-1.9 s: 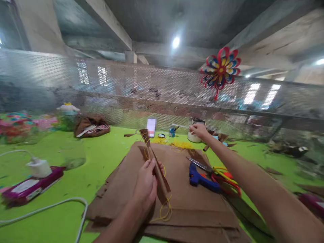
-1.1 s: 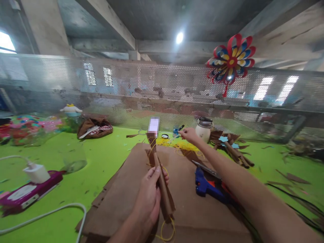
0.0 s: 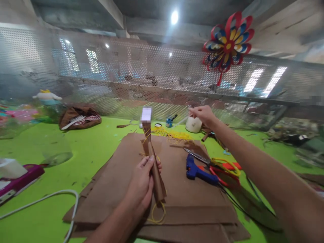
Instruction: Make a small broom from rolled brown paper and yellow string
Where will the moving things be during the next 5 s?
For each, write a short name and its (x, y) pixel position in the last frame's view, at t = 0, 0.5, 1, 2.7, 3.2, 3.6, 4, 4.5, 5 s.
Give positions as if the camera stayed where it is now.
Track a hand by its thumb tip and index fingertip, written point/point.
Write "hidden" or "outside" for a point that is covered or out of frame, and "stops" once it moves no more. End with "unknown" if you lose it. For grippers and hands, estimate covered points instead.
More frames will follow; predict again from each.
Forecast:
rolled brown paper broom with yellow string: (153, 162) (152, 163) (154, 163) hidden (152, 172) (153, 171) (153, 171) (156, 172) (153, 169)
blue hot glue gun: (196, 171) (196, 171) (196, 171) (179, 167) (176, 167) (177, 168) (180, 167) (175, 160) (172, 165)
right hand: (188, 111)/(191, 118) (202, 116)/(199, 123) (222, 126)/(224, 127) (194, 180)/(193, 174) (192, 178)/(190, 173) (193, 178)/(190, 173) (195, 179)/(192, 176) (186, 174)/(184, 171) (187, 173)/(185, 169)

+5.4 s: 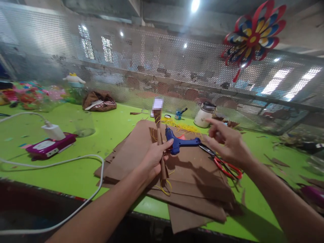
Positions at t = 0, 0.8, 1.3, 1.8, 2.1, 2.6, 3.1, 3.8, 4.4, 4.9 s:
translucent glue stick: hidden (201, 156) (186, 171) (181, 173) (182, 173) (184, 172) (186, 173) (188, 174) (186, 177) (183, 176)
right hand: (206, 140)/(202, 126) (208, 195)/(197, 189) (189, 214)/(177, 204) (188, 215)/(176, 205) (190, 212)/(179, 206) (196, 208)/(184, 198) unknown

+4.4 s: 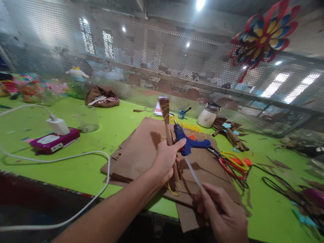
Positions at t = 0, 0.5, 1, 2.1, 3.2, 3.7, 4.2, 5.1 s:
rolled brown paper broom with yellow string: (170, 139) (170, 140) (170, 138) (172, 144) (177, 146) (174, 150) (171, 144) (168, 139)
blue hot glue gun: (187, 142) (187, 142) (187, 143) (190, 145) (190, 148) (216, 137) (204, 150) (199, 151)
translucent glue stick: (195, 175) (193, 174) (190, 174) (192, 175) (198, 192) (252, 168) (224, 187) (213, 205)
left hand: (186, 140)/(180, 142) (186, 140)/(179, 143) (186, 140)/(179, 143) (189, 143)/(182, 145) (193, 147)/(187, 149) (178, 142)/(186, 146) (173, 139)/(177, 139) (176, 134)/(176, 136)
right hand: (205, 195)/(202, 186) (203, 190)/(199, 187) (200, 189)/(195, 186) (195, 183)/(186, 185) (196, 157)/(193, 149) (210, 144)/(207, 141) (193, 156)/(195, 153) (187, 162)/(192, 159)

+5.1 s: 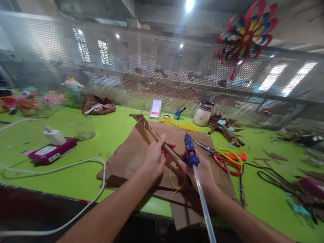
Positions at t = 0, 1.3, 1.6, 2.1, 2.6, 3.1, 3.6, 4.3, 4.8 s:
rolled brown paper broom with yellow string: (159, 142) (170, 140) (176, 148) (179, 148) stops
blue hot glue gun: (190, 151) (211, 139) (210, 144) (209, 147) (208, 147) (209, 151) (210, 153) (209, 154) hidden
translucent glue stick: (204, 202) (268, 150) (263, 147) (259, 148) (259, 150) (261, 153) (264, 155) (266, 157) hidden
left hand: (167, 137)/(168, 138) (176, 144)/(175, 144) (181, 149)/(182, 149) (183, 152)/(185, 149) stops
right hand: (179, 162)/(184, 159) (207, 146)/(199, 150) (210, 153)/(202, 158) (209, 153)/(205, 160) (208, 154)/(205, 159) (208, 159)/(205, 160) (210, 162)/(205, 161) (209, 164)/(208, 166) unknown

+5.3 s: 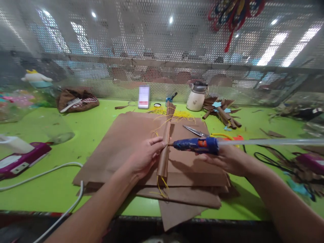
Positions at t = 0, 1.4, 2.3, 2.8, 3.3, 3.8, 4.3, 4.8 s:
rolled brown paper broom with yellow string: (166, 140) (164, 140) (162, 139) (161, 138) stops
blue hot glue gun: hidden (200, 151) (202, 155) (199, 153) (203, 159) hidden hidden (204, 155)
translucent glue stick: hidden (256, 143) (255, 148) (250, 145) (250, 150) hidden hidden (253, 146)
left hand: (169, 144)/(171, 142) (167, 141)/(167, 139) (166, 141)/(166, 140) (166, 141)/(165, 141) (162, 140)/(161, 142) stops

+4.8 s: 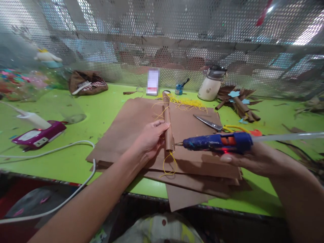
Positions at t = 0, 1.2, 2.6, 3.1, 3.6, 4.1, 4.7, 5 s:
rolled brown paper broom with yellow string: (168, 124) (162, 117) (155, 107) (155, 109) (152, 108) (151, 107) (154, 105) (153, 105)
blue hot glue gun: (221, 143) hidden (216, 114) stops
translucent glue stick: (288, 136) hidden (206, 125) stops
left hand: (172, 126)/(170, 127) (167, 121)/(165, 120) (164, 117)/(161, 114) (165, 119)/(162, 116) (166, 119)/(162, 117) (163, 117)/(168, 115) (169, 118)/(170, 112) (168, 119)/(168, 115)

